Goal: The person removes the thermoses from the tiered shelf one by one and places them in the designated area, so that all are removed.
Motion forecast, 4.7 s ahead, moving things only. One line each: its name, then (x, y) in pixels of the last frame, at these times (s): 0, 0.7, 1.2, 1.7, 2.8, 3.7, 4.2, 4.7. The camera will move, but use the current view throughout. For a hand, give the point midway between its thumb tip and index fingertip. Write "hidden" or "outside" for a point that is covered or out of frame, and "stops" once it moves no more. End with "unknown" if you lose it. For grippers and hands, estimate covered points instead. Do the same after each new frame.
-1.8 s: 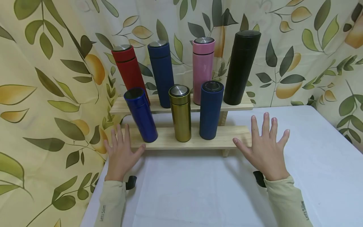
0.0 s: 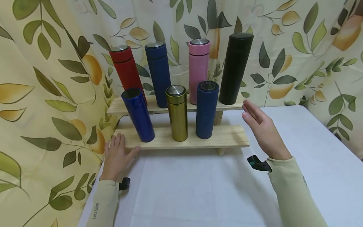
matte navy blue thermos: (206, 110) (206, 110) (206, 110) (206, 110) (206, 110) (218, 112) (244, 113) (271, 107)
right hand: (250, 106) (247, 71) (240, 69) (252, 69) (214, 103) (220, 104) (247, 104) (275, 95)

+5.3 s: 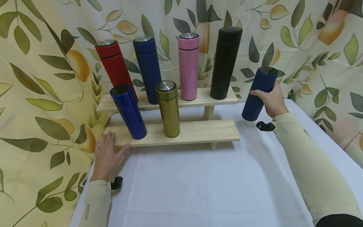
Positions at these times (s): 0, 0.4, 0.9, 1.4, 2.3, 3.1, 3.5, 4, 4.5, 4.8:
matte navy blue thermos: (259, 94) (254, 96) (251, 98) stops
right hand: (264, 82) (259, 86) (256, 88) (256, 89) (274, 80) (256, 90) (239, 96) (220, 101) (203, 103) (190, 102)

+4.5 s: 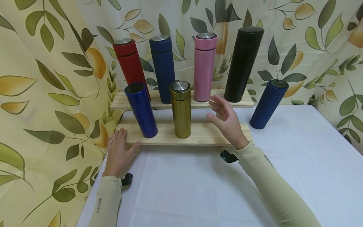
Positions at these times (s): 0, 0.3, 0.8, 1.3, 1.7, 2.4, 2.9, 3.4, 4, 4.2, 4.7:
gold thermos: (181, 110) (181, 110) (181, 110) (182, 109) (186, 111) (216, 108) (240, 108) (267, 109) (296, 109) (301, 109) (307, 103)
right hand: (217, 105) (204, 103) (190, 102) (184, 104) (189, 102) (219, 98) (243, 99) (269, 99) (299, 98) (305, 97) (309, 92)

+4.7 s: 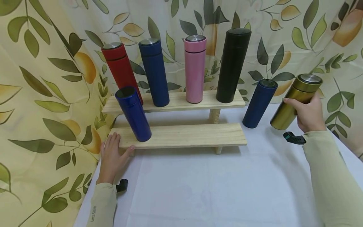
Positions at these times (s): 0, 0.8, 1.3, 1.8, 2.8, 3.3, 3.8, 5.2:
gold thermos: (295, 102) (281, 103) stops
right hand: (297, 91) (284, 94) (283, 94) (289, 96) (304, 105) (278, 110) (236, 119) (155, 116)

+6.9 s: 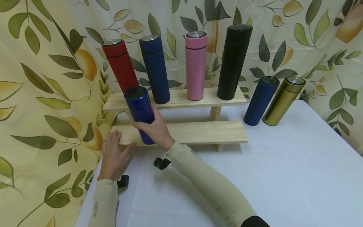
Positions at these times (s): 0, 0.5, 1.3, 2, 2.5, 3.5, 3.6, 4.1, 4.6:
glossy royal blue thermos: (142, 115) (170, 118) (222, 117) (283, 113) (316, 107) (324, 96) (323, 95) (316, 94) (309, 93)
right hand: (146, 113) (170, 116) (223, 115) (280, 108) (311, 101) (324, 92) (323, 92) (315, 93) (309, 95)

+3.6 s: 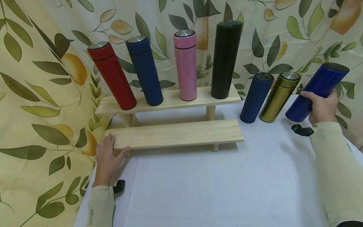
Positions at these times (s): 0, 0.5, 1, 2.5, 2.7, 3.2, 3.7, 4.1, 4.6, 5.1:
glossy royal blue thermos: (316, 92) (307, 89) (299, 88) (307, 100) stops
right hand: (319, 87) (311, 88) (305, 90) (343, 73) (343, 70) (312, 59) (262, 61) (238, 63) (226, 71) (231, 67)

